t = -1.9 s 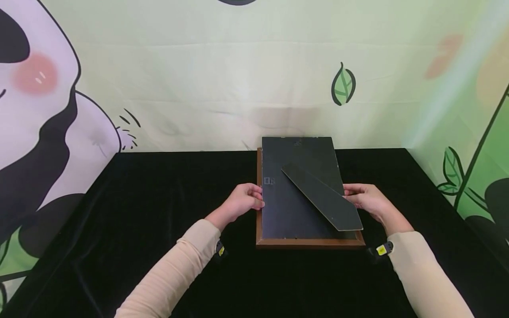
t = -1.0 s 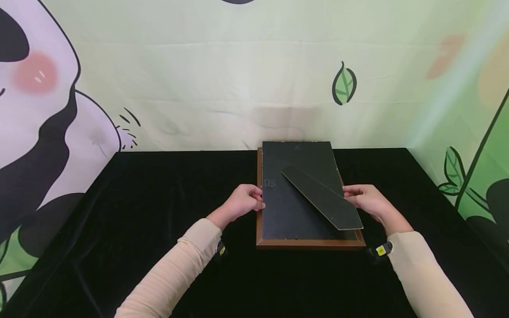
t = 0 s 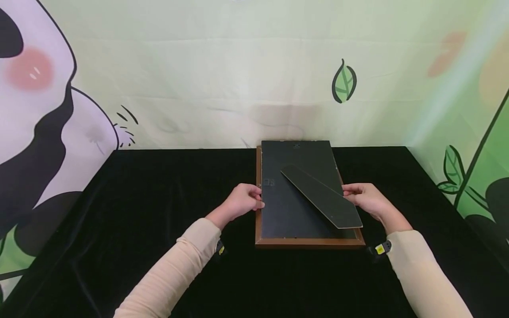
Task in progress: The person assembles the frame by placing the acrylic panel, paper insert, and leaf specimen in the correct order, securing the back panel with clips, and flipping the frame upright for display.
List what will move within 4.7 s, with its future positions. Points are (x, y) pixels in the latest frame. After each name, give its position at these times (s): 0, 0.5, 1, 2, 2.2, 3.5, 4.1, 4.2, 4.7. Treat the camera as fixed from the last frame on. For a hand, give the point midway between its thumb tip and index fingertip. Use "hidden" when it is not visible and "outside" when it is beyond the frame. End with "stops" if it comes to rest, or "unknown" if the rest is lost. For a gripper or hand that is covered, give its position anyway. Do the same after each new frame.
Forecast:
left hand: (261, 196) (261, 196) (260, 196) (260, 187) (256, 181) (258, 183) (257, 183) (257, 183) (257, 191)
right hand: (333, 189) (333, 190) (332, 191) (332, 186) (332, 179) (327, 179) (327, 179) (327, 179) (332, 184)

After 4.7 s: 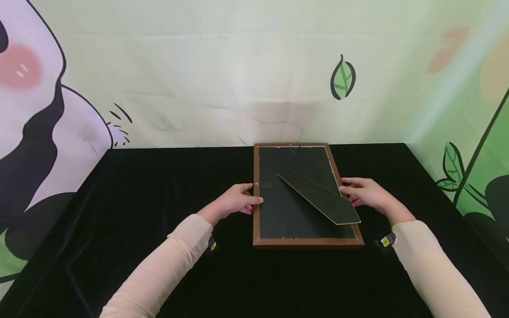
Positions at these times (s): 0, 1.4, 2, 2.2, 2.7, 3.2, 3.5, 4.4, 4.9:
left hand: (255, 190) (256, 204) (256, 204) (256, 204) (256, 204) (256, 204) (256, 204) (256, 204) (255, 199)
right hand: (331, 182) (336, 198) (338, 199) stops

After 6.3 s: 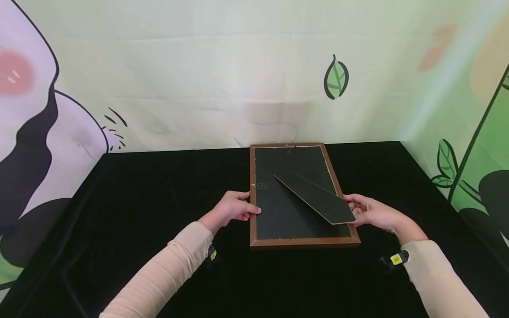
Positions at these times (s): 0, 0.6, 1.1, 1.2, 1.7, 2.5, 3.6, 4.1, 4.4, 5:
black back panel with stand: (296, 191) (296, 192) (295, 193) (294, 195) (288, 217) (285, 223) stops
brown wooden picture frame: (296, 193) (296, 192) (295, 195) (294, 197) (288, 218) (285, 225) stops
left hand: (253, 198) (252, 198) (251, 199) (250, 201) (242, 222) (234, 195) (237, 180) stops
right hand: (335, 204) (335, 204) (335, 208) (335, 210) (331, 228) (330, 235) (328, 225) (318, 178) (312, 175) (311, 177)

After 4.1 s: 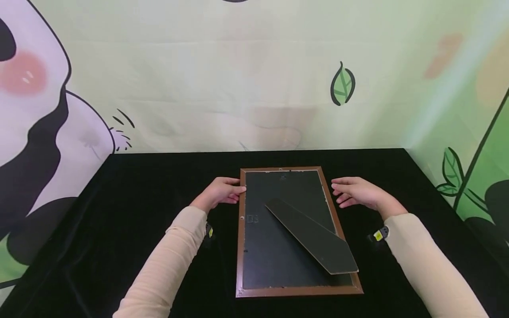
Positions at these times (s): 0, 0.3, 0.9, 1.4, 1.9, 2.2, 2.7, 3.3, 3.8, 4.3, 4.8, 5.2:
left hand: (242, 183) (242, 183) (242, 183) (243, 184) (243, 183) (243, 183) (243, 183) (241, 193) stops

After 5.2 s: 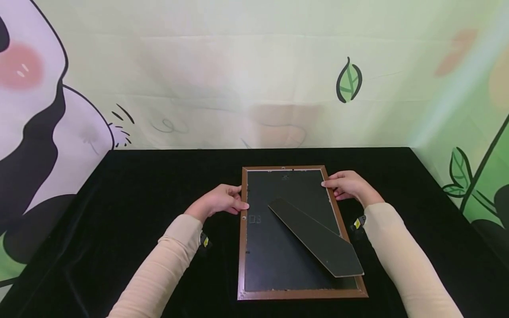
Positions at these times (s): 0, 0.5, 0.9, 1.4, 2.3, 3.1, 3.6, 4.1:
left hand: (245, 195) (244, 194) (243, 193) (243, 206) (243, 238) stops
right hand: (316, 181) (317, 181) (317, 181) (310, 164) (289, 168) stops

